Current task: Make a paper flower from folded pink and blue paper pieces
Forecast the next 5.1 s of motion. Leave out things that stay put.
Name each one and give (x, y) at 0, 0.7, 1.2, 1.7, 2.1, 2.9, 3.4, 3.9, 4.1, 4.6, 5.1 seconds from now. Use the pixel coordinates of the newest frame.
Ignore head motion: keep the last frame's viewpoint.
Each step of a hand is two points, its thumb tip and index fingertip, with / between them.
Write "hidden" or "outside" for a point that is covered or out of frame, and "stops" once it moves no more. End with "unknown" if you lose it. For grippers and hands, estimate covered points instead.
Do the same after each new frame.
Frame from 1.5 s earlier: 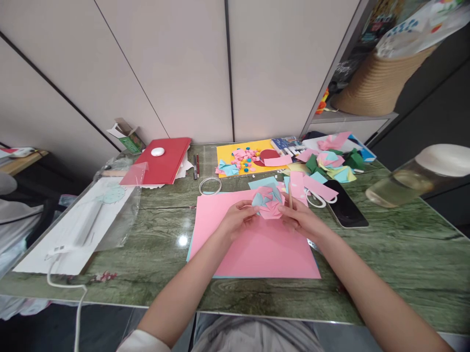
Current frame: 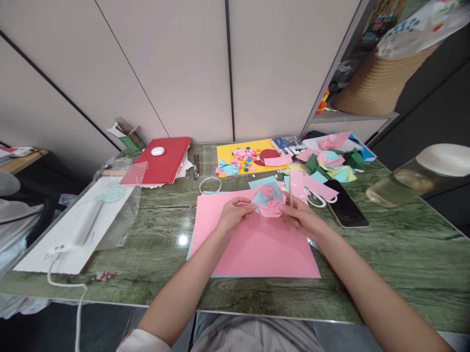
pink and blue paper flower: (268, 201) (268, 200) (269, 199) (268, 199) (268, 200) (268, 200) (267, 202) (266, 203) (266, 203) (267, 202) (258, 221)
thin wooden stick: (291, 197) (290, 196) (292, 197) (291, 196) (291, 197) (290, 200) (289, 203) (288, 202) (287, 202) (289, 198) (273, 210)
right hand: (278, 206)/(273, 195) (279, 205)/(274, 196) (279, 204)/(276, 196) (279, 205)/(274, 195) (279, 204)/(274, 196) (279, 205)/(273, 197) (276, 207)/(272, 196) (274, 208)/(271, 197) (273, 209)/(270, 197) (275, 207)/(272, 195) (268, 215)/(263, 219)

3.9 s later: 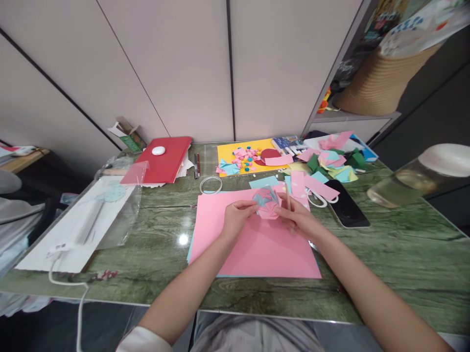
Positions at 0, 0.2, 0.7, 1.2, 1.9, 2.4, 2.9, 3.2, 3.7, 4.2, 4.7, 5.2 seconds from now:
pink and blue paper flower: (267, 203) (267, 203) (268, 202) (259, 221) (262, 224) (263, 225) (263, 224) (264, 223) (264, 223) (265, 221) (264, 223) (265, 217)
thin wooden stick: (289, 202) (288, 202) (290, 198) (274, 210) (278, 209) (280, 209) (274, 207) stops
right hand: (275, 208)/(272, 197) (274, 209)/(271, 197) (276, 207)/(273, 195) (269, 215)/(264, 219) (276, 211)/(269, 204) (277, 211)/(272, 206) (277, 211)/(274, 206) (277, 211)/(276, 208) stops

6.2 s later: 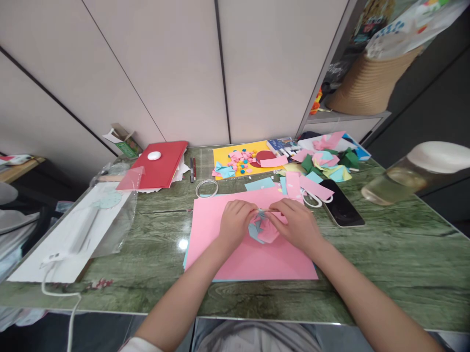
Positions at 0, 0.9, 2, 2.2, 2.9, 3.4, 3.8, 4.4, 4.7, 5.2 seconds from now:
thin wooden stick: (272, 211) (271, 210) hidden hidden (310, 217) (310, 217) (312, 216) (268, 214) stops

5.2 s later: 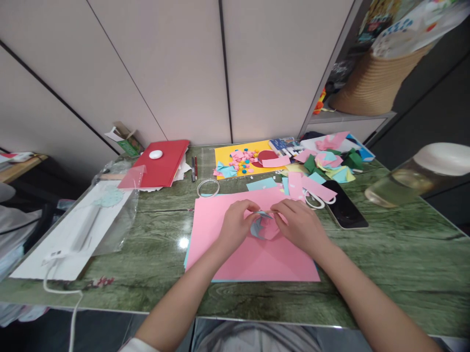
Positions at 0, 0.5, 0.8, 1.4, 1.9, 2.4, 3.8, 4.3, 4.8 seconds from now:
thin wooden stick: (272, 211) (269, 211) (269, 211) (269, 210) (283, 206) stops
left hand: (258, 215)/(259, 210) (256, 216)/(259, 213) (257, 215)/(259, 212) (254, 215)/(258, 212) (251, 215)/(251, 206) (253, 214)/(251, 206) (253, 213)/(252, 212) (254, 216)/(252, 211) (253, 216)/(248, 210)
right hand: (277, 213)/(273, 212) (276, 214)/(271, 212) (277, 214)/(270, 211) (280, 212)/(273, 210) (274, 215)/(272, 217) (272, 219)/(275, 223) stops

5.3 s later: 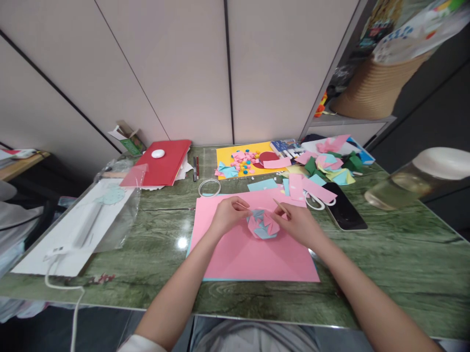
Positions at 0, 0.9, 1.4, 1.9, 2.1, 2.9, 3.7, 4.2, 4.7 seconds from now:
left hand: (252, 213)/(248, 209) (254, 214)/(250, 209) (254, 215)/(250, 209) (251, 215)/(252, 208) (251, 216)/(252, 207) (255, 218)/(252, 213) (254, 216)/(252, 210) (258, 214)/(253, 210) (256, 213)/(255, 217)

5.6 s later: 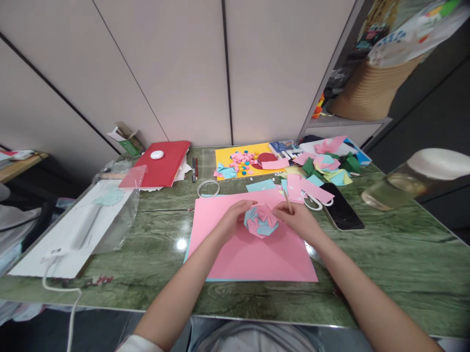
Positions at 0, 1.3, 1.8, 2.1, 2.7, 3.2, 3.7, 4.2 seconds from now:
pink and blue paper flower: (261, 221) (253, 209) (256, 215) (260, 220) (258, 214) (255, 212) (260, 215) (262, 214)
thin wooden stick: (287, 200) (309, 196) (287, 216) (285, 220) (291, 215) (302, 218) (293, 211) (294, 219)
right hand: (275, 212)/(274, 218) (293, 199)/(286, 199) (269, 214)/(267, 216) (266, 219)/(266, 223) (272, 213)/(271, 218) (280, 210)/(275, 208) (274, 208)/(275, 206) (274, 207)/(277, 205)

